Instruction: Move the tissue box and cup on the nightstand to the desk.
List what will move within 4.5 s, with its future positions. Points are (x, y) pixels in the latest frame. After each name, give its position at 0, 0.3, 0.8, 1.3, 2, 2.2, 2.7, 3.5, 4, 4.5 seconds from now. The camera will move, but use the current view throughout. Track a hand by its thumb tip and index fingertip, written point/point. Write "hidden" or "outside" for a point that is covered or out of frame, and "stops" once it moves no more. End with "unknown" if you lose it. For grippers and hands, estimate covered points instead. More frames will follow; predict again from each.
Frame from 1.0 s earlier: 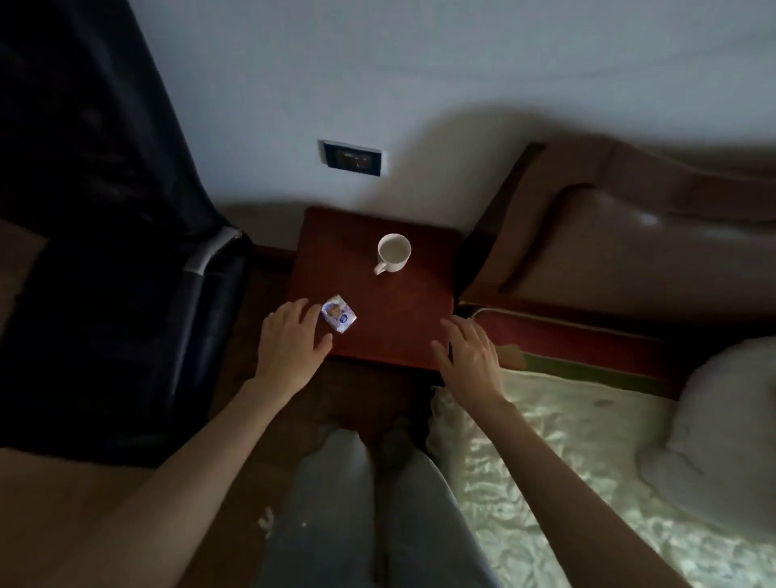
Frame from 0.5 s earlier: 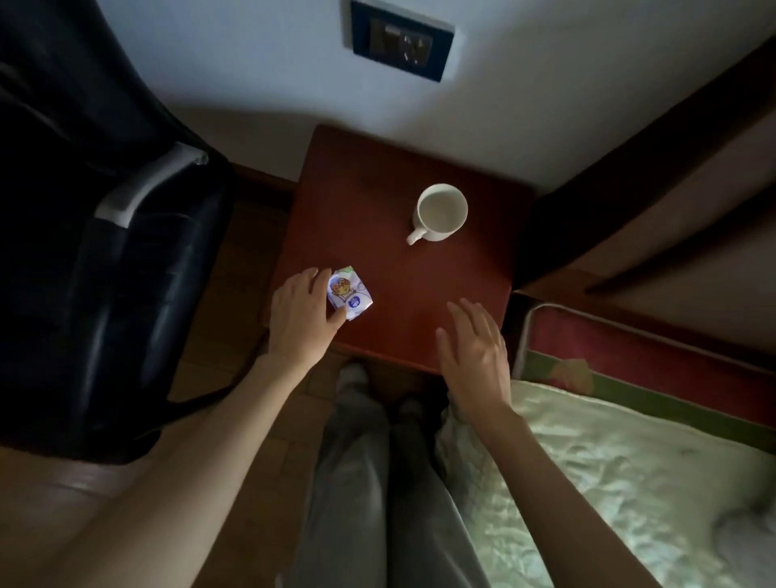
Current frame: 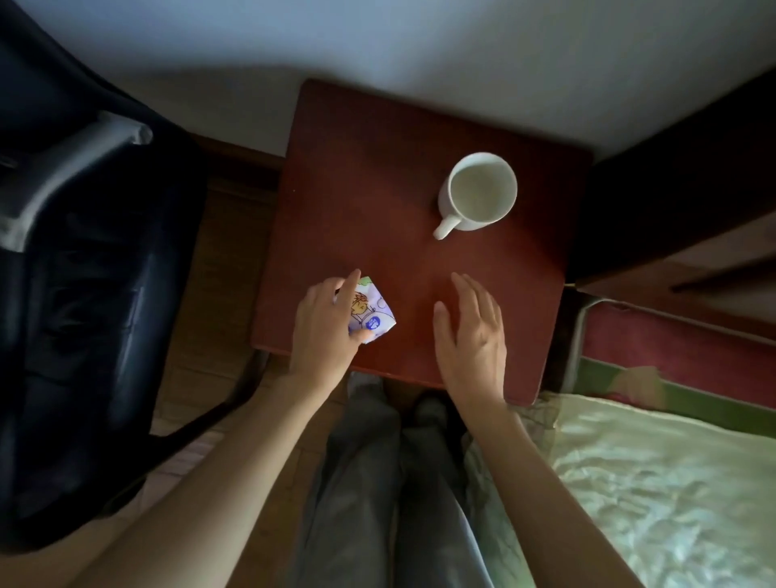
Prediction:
small purple tissue pack: (369, 310) (363, 316) (335, 298) (331, 312) hidden hidden hidden hidden hidden hidden
white mug: (478, 193) (478, 193) (477, 190) (483, 221) outside outside hidden hidden hidden hidden
left hand: (371, 329)/(353, 274) (346, 323)/(350, 286) (327, 300)/(326, 270) (325, 313)/(324, 281) outside unknown
right hand: (443, 304)/(457, 277) (432, 279)/(448, 254) (435, 225)/(437, 233) (509, 207)/(510, 207) outside outside unknown

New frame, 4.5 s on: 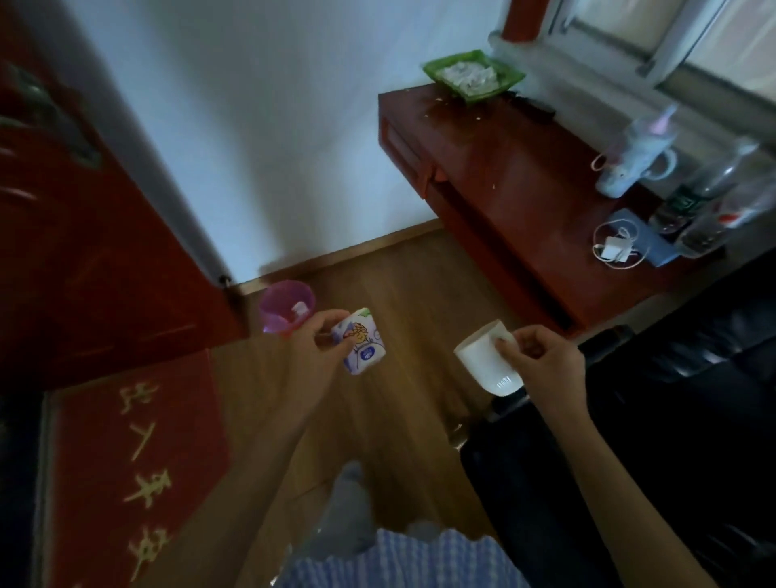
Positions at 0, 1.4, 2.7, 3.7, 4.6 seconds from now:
small purple tissue pack: (359, 341) (565, 154) (580, 190) stops
white mug: (490, 358) (605, 196) (609, 188) (568, 131) (577, 133)
left hand: (352, 339)/(349, 317) (555, 171)/(568, 161) (574, 195)/(582, 196) (506, 174)/(515, 164) (504, 176)/(513, 166)
right hand: (496, 341)/(505, 346) (617, 194)/(621, 196) (617, 191)/(622, 187) (581, 123)/(582, 130) (573, 139)/(574, 147)

